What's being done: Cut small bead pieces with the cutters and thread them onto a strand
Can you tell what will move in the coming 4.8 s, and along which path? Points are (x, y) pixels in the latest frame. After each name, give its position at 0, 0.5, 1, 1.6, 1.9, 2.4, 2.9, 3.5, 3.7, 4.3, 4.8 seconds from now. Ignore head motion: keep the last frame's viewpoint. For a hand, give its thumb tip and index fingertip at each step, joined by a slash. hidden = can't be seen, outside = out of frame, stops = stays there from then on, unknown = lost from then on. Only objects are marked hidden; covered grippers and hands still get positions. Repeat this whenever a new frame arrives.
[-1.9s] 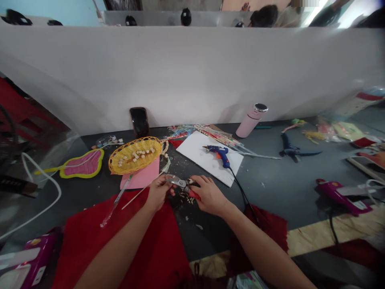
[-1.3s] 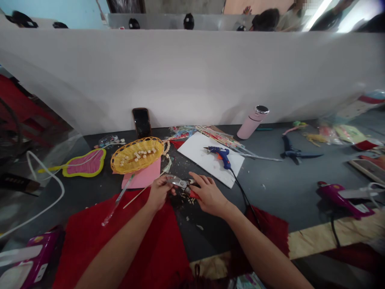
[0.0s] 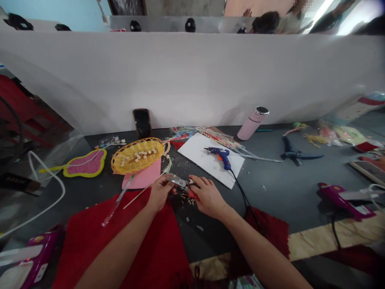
red-and-black handled cutters: (188, 186) (189, 188) (187, 189) (189, 188) (189, 188) (187, 189) (188, 190) (201, 177) (207, 171) (201, 170) (199, 164)
right hand: (197, 197)/(189, 189) (199, 197)/(190, 189) (195, 198)/(190, 193) (198, 197)/(191, 193) (200, 198)/(191, 193) (196, 200)/(191, 195) (196, 199)/(192, 198) (202, 182)/(201, 177) (205, 180)/(208, 173) (201, 174)/(197, 171) (190, 171)/(189, 173)

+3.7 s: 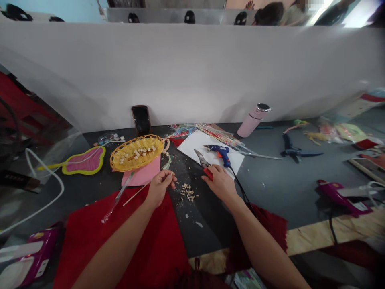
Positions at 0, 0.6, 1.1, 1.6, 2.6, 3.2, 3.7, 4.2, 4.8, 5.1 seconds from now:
red-and-black handled cutters: (206, 168) (200, 167) (198, 161) (206, 172) stops
small pale bead piece: (173, 175) (174, 173) (174, 173) (181, 180) (182, 185) (182, 185) (182, 185) (181, 185) (182, 185) (183, 181)
left hand: (172, 175)/(173, 176) (173, 176)/(173, 171) (174, 176)/(173, 173) (181, 181)/(182, 182) (183, 186)/(182, 190) (183, 186)/(182, 189) (182, 185)/(182, 189) (183, 186)/(182, 189) (183, 187)/(184, 188) (183, 186)/(184, 180)
right hand: (204, 177)/(207, 170) (200, 171)/(197, 168) (189, 168)/(189, 170) (185, 181)/(182, 182) (184, 186)/(182, 184) (185, 185)/(180, 183) (185, 186)/(180, 184) (185, 187)/(180, 185) (185, 183)/(184, 186) (186, 178)/(186, 182)

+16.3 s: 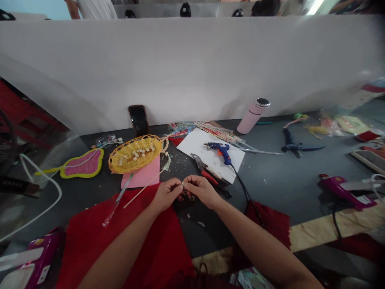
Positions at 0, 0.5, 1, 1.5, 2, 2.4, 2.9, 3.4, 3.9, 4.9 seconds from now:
left hand: (183, 187)/(183, 191) (184, 187)/(184, 191) (183, 186)/(183, 191) (184, 187)/(185, 189) (183, 183)/(182, 186) (182, 182)/(181, 184) (181, 182)/(182, 182) (182, 184)/(182, 186) (183, 187)/(182, 189) (182, 186)/(180, 190)

